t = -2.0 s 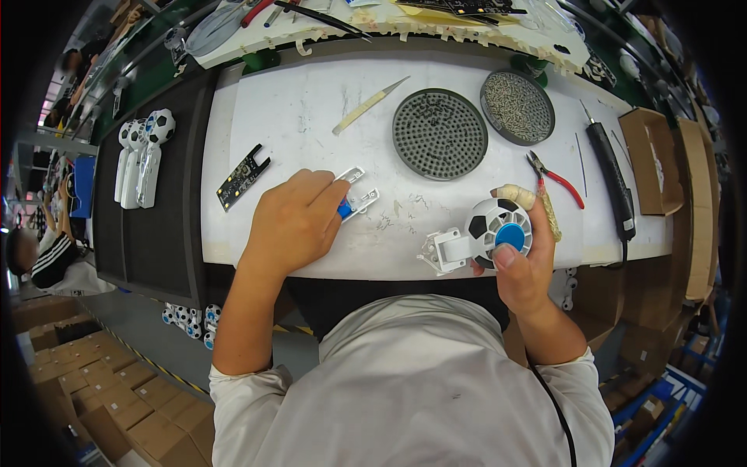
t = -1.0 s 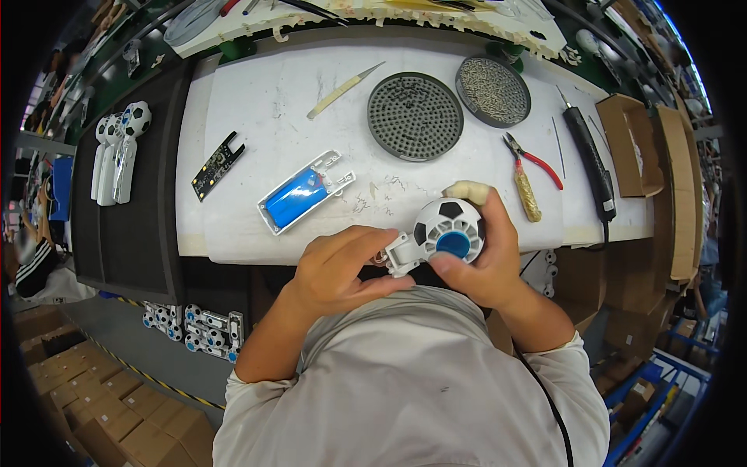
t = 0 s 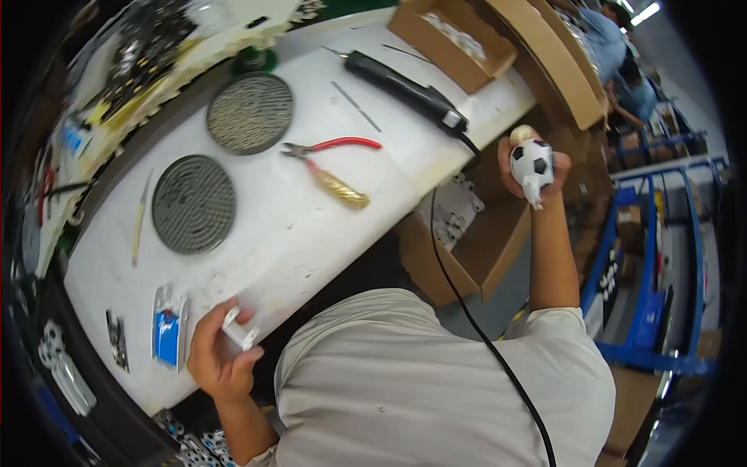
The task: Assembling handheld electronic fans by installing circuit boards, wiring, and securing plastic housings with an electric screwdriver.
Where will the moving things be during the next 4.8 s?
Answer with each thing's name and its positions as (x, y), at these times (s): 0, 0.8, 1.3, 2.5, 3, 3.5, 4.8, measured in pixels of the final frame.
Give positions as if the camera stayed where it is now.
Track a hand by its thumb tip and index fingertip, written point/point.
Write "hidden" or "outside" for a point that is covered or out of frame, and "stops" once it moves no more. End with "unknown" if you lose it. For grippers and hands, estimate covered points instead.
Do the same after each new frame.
white fan head with blue cap: hidden hidden hidden (319, 189) (266, 338) (274, 352) (213, 274)
white plastic hinge bracket: (239, 329) (229, 325) (235, 327) (273, 328) (247, 381) (255, 379) (203, 318)
white handle housing with blue battery: (169, 329) (169, 329) (169, 329) (169, 329) (169, 329) (169, 329) (202, 339)
left hand: (265, 352)/(222, 311) (243, 339)/(206, 303) (249, 336)/(214, 311) (292, 337)/(246, 304) (275, 387)/(220, 366) (277, 384)/(233, 358) (216, 351)/(193, 341)
right hand: (564, 157)/(517, 140) (610, 85)/(612, 79) (542, 50)/(539, 49) (357, 116)/(270, 179) (233, 304)/(239, 328) (264, 340)/(247, 341) (200, 274)/(202, 257)

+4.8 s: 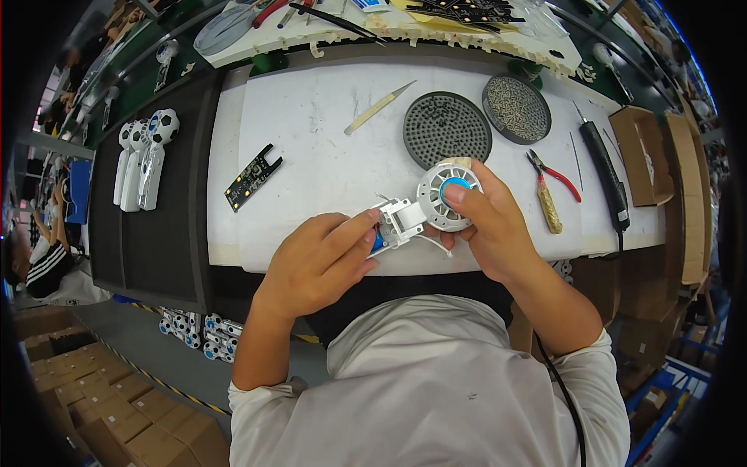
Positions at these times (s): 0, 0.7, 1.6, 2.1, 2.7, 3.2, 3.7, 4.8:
white fan head with blue cap: (449, 196) (443, 203) (487, 247) (487, 255) (505, 268) (526, 245) (522, 258) (508, 267)
white plastic hinge bracket: (399, 223) (406, 226) (454, 284) (459, 297) (480, 312) (495, 293) (489, 313) (487, 310)
white handle housing with blue battery: (371, 239) (380, 241) (431, 309) (442, 325) (455, 335) (451, 328) (460, 321) (463, 337)
left hand: (366, 259)/(369, 235) (376, 263)/(379, 241) (437, 303)/(438, 257) (446, 304)/(457, 279) (468, 331)/(476, 306) (468, 318)/(477, 308) (472, 310)/(477, 294) (478, 330)/(484, 312)
right hand: (451, 187)/(437, 177) (453, 214)/(463, 195) (447, 306)/(435, 286) (477, 298)/(468, 252) (518, 262)/(486, 230) (562, 212)/(504, 209) (559, 217)/(495, 215) (510, 256)/(493, 245)

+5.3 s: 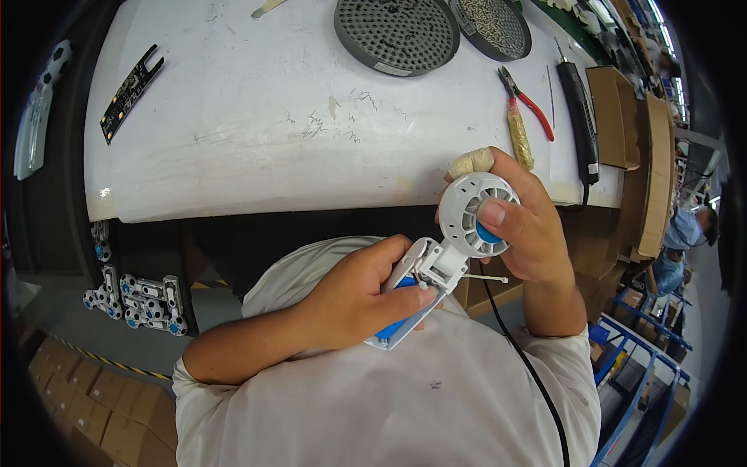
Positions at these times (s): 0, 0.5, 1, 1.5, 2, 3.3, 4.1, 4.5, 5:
white fan head with blue cap: (479, 215) (473, 219) (470, 224) (460, 223) (400, 165) (381, 102) (482, 133) (484, 54) (423, 121)
white plastic hinge bracket: (441, 267) (438, 271) (433, 268) (429, 276) (395, 238) (373, 181) (454, 219) (486, 180) (435, 200)
white handle housing with blue battery: (406, 300) (405, 302) (406, 298) (405, 296) (388, 281) (377, 233) (445, 251) (485, 269) (431, 260)
black electric screwdriver: (578, 120) (578, 120) (578, 120) (578, 120) (578, 120) (577, 106) (430, 146) (519, 174) (633, 288)
left hand: (430, 291)/(434, 266) (433, 285)/(434, 273) (432, 284)/(423, 281) (433, 295)/(433, 269) (407, 257)/(419, 215) (388, 208)/(399, 171) (462, 248)/(474, 187) (517, 242)/(514, 162) (450, 251)/(446, 196)
right hand: (484, 204)/(452, 175) (478, 217)/(446, 178) (476, 232)/(447, 175) (469, 226)/(430, 177) (441, 263)/(427, 178) (595, 124)/(613, 107) (490, 204)/(531, 157) (627, 264)/(591, 127) unknown

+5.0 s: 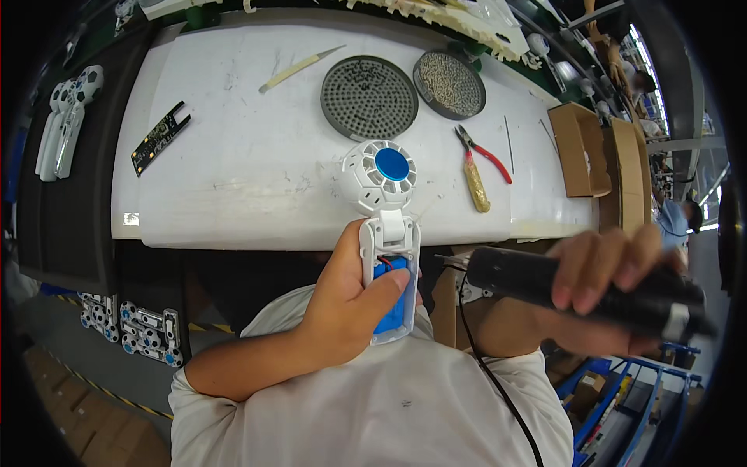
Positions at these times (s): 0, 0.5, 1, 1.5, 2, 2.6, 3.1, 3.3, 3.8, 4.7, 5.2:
white fan head with blue cap: (379, 177) (375, 185) (375, 185) (378, 186) (381, 183) (384, 192) (387, 196) (390, 197) (389, 203) (376, 187) (383, 198)
white plastic hinge bracket: (391, 237) (395, 239) (396, 237) (398, 242) (396, 242) (399, 251) (397, 252) (400, 253) (404, 261) (388, 250) (393, 261)
black electric screwdriver: (578, 288) (535, 328) (529, 313) (528, 308) (516, 328) (494, 317) (520, 333) (527, 324) (492, 310) (529, 327) (529, 328)
left hand: (403, 275)/(401, 234) (411, 276)/(403, 236) (408, 280)/(398, 238) (398, 285)/(397, 236) (398, 280)/(399, 237) (402, 288)/(396, 242) (400, 291)/(399, 249) (401, 292)/(401, 247) (402, 302)/(396, 252) (388, 288)/(385, 238) (398, 306)/(388, 246)
right hand: (667, 338)/(686, 243) (582, 427)/(651, 329) (587, 424)/(648, 299) (586, 411)/(636, 287) (577, 447)/(623, 351) outside/(565, 407) (564, 439)/(582, 356) (571, 439)/(610, 355) (496, 441)/(536, 343) (590, 459)/(616, 382) (588, 456)/(607, 371)

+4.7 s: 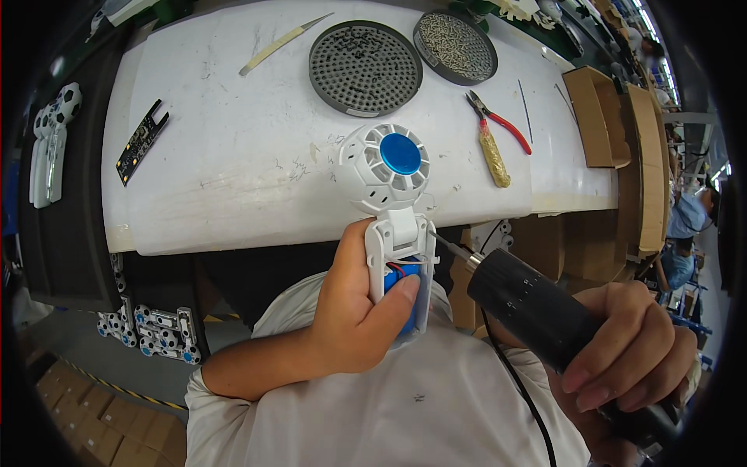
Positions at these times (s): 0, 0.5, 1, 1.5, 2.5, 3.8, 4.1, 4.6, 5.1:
white fan head with blue cap: (383, 168) (393, 181) (409, 175) (251, 70) stops
white plastic hinge bracket: (402, 239) (409, 252) (418, 245) (288, 110) (258, 95) stops
white handle housing with blue battery: (402, 286) (409, 294) (412, 286) (313, 152) (288, 146) stops
black electric screwdriver: (566, 341) (567, 344) (584, 326) (582, 125) (555, 125) stops
black circuit board: (141, 144) (141, 144) (141, 144) (141, 144) (148, 145) (219, 133) (230, 141) (225, 155) (229, 159)
left hand: (404, 283)/(398, 225) (416, 302)/(402, 234) (414, 289)/(402, 228) (311, 137)/(292, 112) (157, 158)/(135, 135) (215, 164)/(228, 109) (228, 167)/(231, 116) (226, 176)/(227, 130) (234, 177)/(236, 135)
right hand: outside/(648, 407) outside/(642, 397) (608, 457)/(661, 364) (624, 150)/(605, 131) (485, 131)/(472, 116) (265, 138)/(271, 128) (270, 135)/(280, 127) (266, 135)/(278, 134) (269, 135)/(278, 139)

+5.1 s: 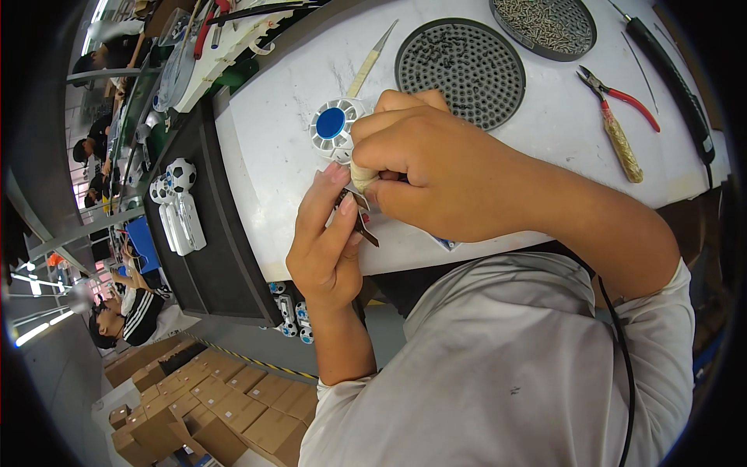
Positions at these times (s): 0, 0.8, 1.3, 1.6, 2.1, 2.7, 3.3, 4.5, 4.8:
black circuit board: (355, 215) (337, 200) (321, 194) (305, 195) (303, 191) (334, 178) (348, 181) stops
left hand: (364, 226)/(354, 192) (341, 219)/(326, 174) (323, 216)/(309, 170) (310, 212)/(298, 170) (325, 211)/(305, 168) (360, 204)/(323, 158) (356, 199)/(335, 161) (366, 198)/(341, 160) (364, 201)/(342, 161)
right hand: (383, 189)/(394, 190) (392, 132)/(402, 123) (371, 139)/(375, 131) (379, 126)/(372, 122) (381, 145)/(375, 136) (377, 164)/(376, 159) (382, 169)/(384, 165) stops

